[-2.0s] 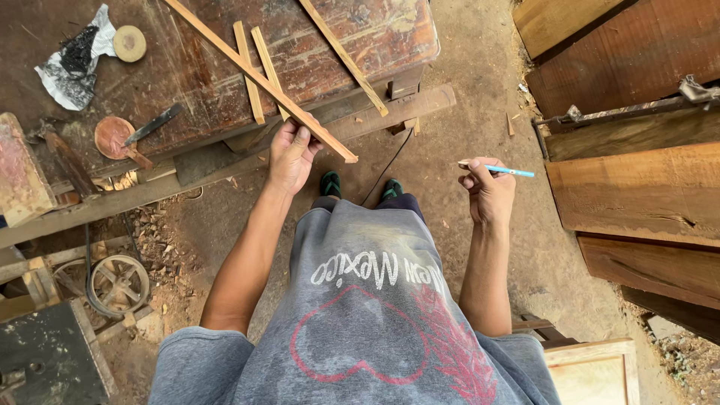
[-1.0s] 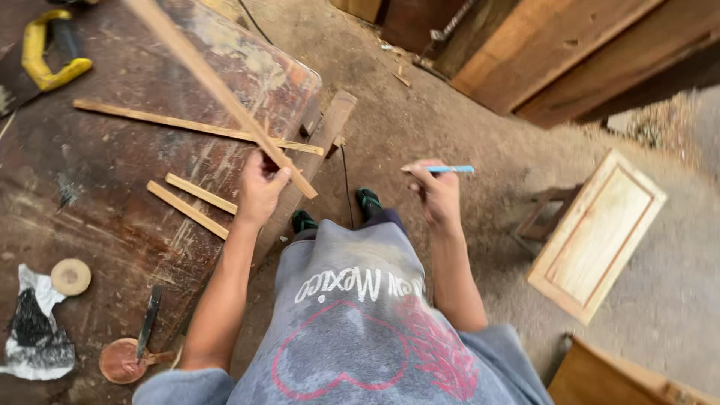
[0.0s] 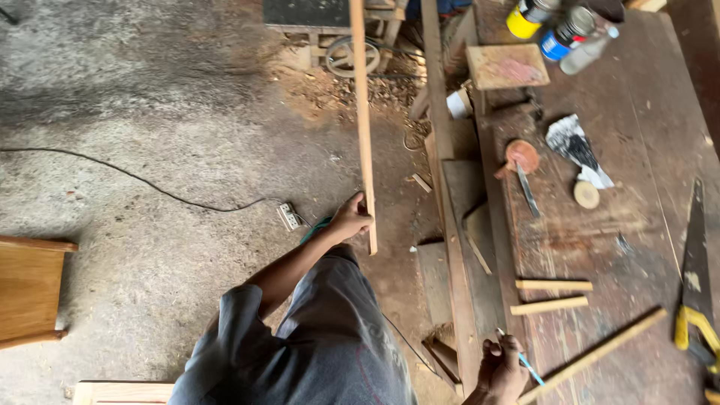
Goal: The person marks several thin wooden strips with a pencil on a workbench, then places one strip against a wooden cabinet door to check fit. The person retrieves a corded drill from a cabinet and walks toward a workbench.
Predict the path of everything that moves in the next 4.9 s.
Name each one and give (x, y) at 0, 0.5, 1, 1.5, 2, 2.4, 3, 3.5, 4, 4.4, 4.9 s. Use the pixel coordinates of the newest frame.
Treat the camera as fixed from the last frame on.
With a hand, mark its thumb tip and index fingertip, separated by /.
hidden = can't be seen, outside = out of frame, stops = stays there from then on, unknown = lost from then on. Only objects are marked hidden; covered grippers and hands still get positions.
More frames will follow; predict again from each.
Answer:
long reddish wooden strip: (362, 101) (304, 43) (378, 14) (415, 39) (506, 204) (573, 255) (537, 363) (486, 307) (522, 288) (518, 289) (497, 344)
blue pencil: (521, 358) (458, 275) (437, 312) (477, 392) outside outside outside outside (490, 399) (489, 399) outside
left hand: (372, 221)/(372, 206) (310, 145)/(307, 141) (359, 93)/(360, 103) (410, 72)/(420, 102) (509, 121)/(512, 138) (659, 234)/(658, 245) (562, 379)/(572, 384) (520, 344)/(510, 348) (543, 299)/(536, 312) (540, 303)/(524, 314) (517, 365)/(507, 370)
right hand: (511, 340)/(510, 340) (448, 260)/(447, 260) (434, 294)/(431, 293) (477, 370)/(475, 368) outside outside outside outside (494, 377)/(497, 389) (494, 377)/(491, 380) outside

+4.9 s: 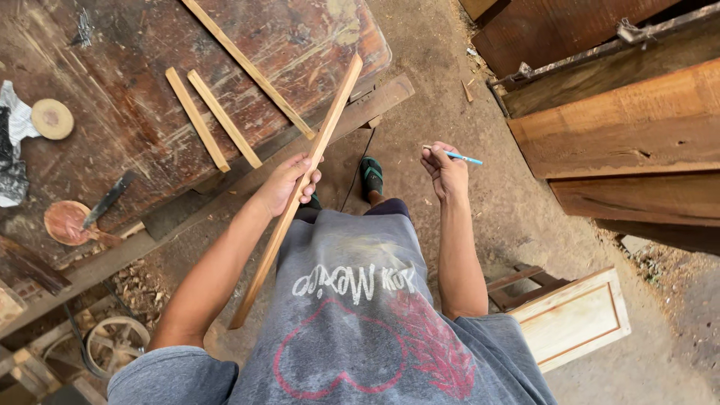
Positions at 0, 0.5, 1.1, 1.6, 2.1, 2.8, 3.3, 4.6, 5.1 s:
long reddish wooden strip: (299, 189) (316, 158) (308, 179) (318, 190) (336, 169) (346, 165) stops
blue pencil: (453, 155) (469, 105) (464, 99) (471, 107) (428, 83) (419, 72) stops
left hand: (309, 159)/(321, 159) (319, 153)/(325, 144) (319, 137)/(315, 129) (326, 143)/(329, 132) (337, 169)/(339, 158) (348, 167)/(347, 155) stops
right hand: (437, 147)/(438, 145) (451, 100)/(449, 101) (449, 93)/(446, 97) (451, 101)/(451, 97) (407, 82)/(410, 77) (400, 66)/(403, 68) (399, 66)/(399, 70) stops

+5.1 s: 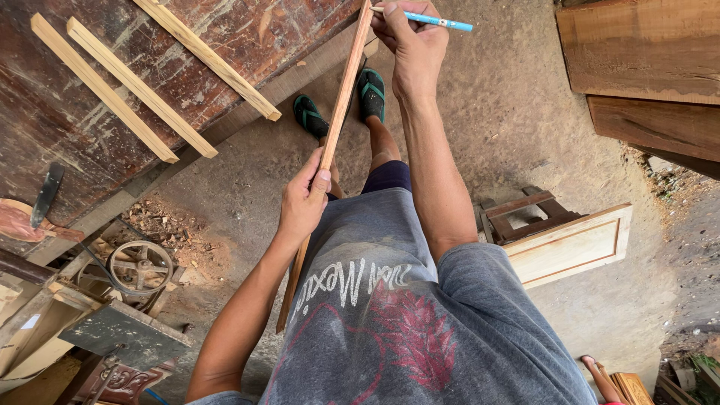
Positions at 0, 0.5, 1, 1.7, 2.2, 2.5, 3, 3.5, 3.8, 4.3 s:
long reddish wooden strip: (326, 162) (329, 157) (330, 156) (330, 154) (330, 153) (329, 151) (303, 123) (298, 116) (302, 118) (301, 123)
blue pencil: (424, 18) (422, 27) (423, 23) (424, 22) (421, 30) (414, 51) (432, 89) outside outside outside
left hand: (327, 171)/(328, 146) (329, 170)/(328, 145) (330, 170)/(329, 144) (329, 170)/(330, 144) (329, 169)/(327, 145) (328, 169)/(327, 143) (305, 150)/(293, 113) (301, 238)/(292, 203) (304, 240)/(299, 207) (304, 239)/(298, 206)
right hand: (394, 8)/(392, 9) (395, 13)/(394, 16) (393, 11)/(392, 13) (393, 10)/(392, 12) (390, 20)/(389, 23) (383, 41)/(383, 41) (402, 81)/(403, 81) outside outside outside

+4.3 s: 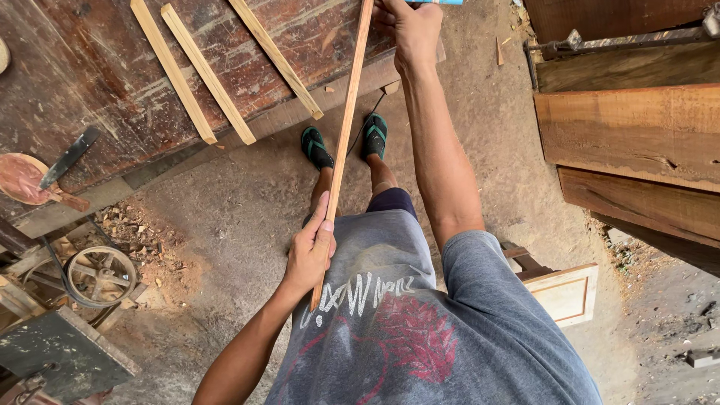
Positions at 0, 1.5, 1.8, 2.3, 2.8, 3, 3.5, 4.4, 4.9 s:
long reddish wooden strip: (348, 118) (286, 253) (295, 274) (313, 270) (309, 279) (312, 278) (313, 280) (303, 284) (299, 281)
blue pencil: (428, 2) (385, 196) (391, 189) (387, 174) (382, 197) (379, 212) (391, 178) (373, 173) (379, 216)
left hand: (330, 223)/(327, 194) (315, 209)/(327, 183) (318, 211)/(337, 191) (321, 207)/(337, 185) stops
right hand: outside/(382, 0) (358, 187)/(362, 186) (365, 181)/(369, 178) (362, 167)/(364, 167) (353, 193)/(357, 191) (351, 207)/(354, 206) (362, 170)/(363, 169) (357, 167)/(355, 166) (348, 211)/(353, 209)

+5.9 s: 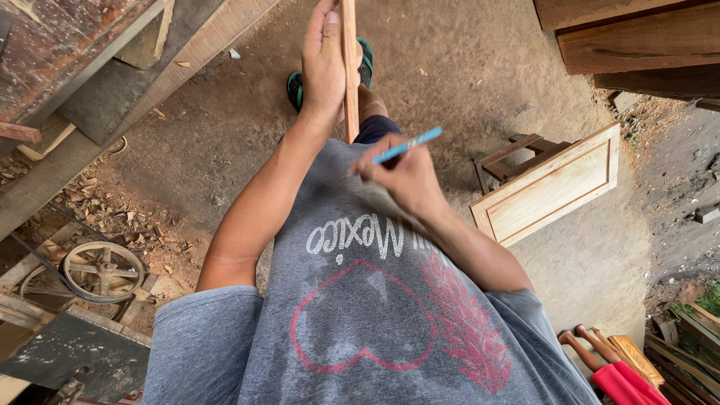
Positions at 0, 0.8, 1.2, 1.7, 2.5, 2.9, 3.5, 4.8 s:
long reddish wooden strip: (348, 9) outside outside outside stops
blue pencil: (397, 151) (457, 73) (461, 55) outside outside outside outside outside
left hand: (329, 16)/outside (124, 36)/(141, 29) (131, 28)/(125, 33) outside outside outside outside outside
right hand: (369, 160)/(372, 158) (421, 75)/(426, 75) (427, 54)/(430, 55) outside outside outside outside outside

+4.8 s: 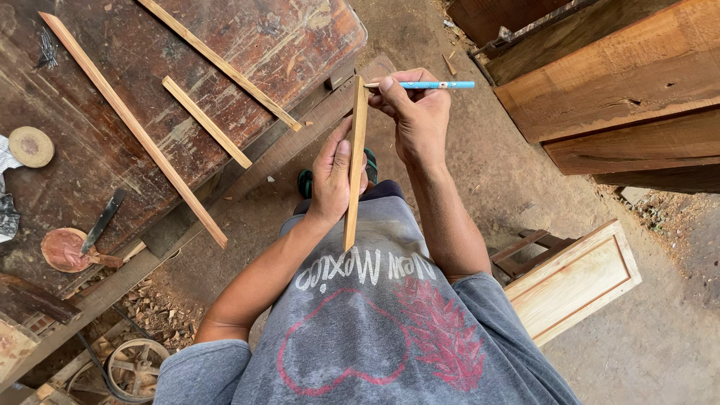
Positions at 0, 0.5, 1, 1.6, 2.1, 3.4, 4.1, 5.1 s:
blue pencil: (420, 85) (406, 114) (405, 112) (419, 79) (419, 82) (399, 95) (400, 98) (398, 108)
short mitered wooden strip: (356, 163) (348, 149) (340, 139) (350, 149) (351, 154) (340, 164) stops
left hand: (344, 144)/(356, 117) (336, 128)/(345, 100) (327, 116)/(337, 91) (340, 128)/(345, 97) (340, 134)/(348, 102) (329, 149)/(336, 121) (330, 149)/(336, 119) (328, 143)/(334, 112)
right hand: (387, 80)/(390, 80) (371, 113)/(375, 113) (372, 110)/(377, 111) (384, 72)/(388, 73) (390, 72)/(394, 72) (368, 92)/(374, 87) (368, 97)/(373, 92) (363, 109)/(369, 105)

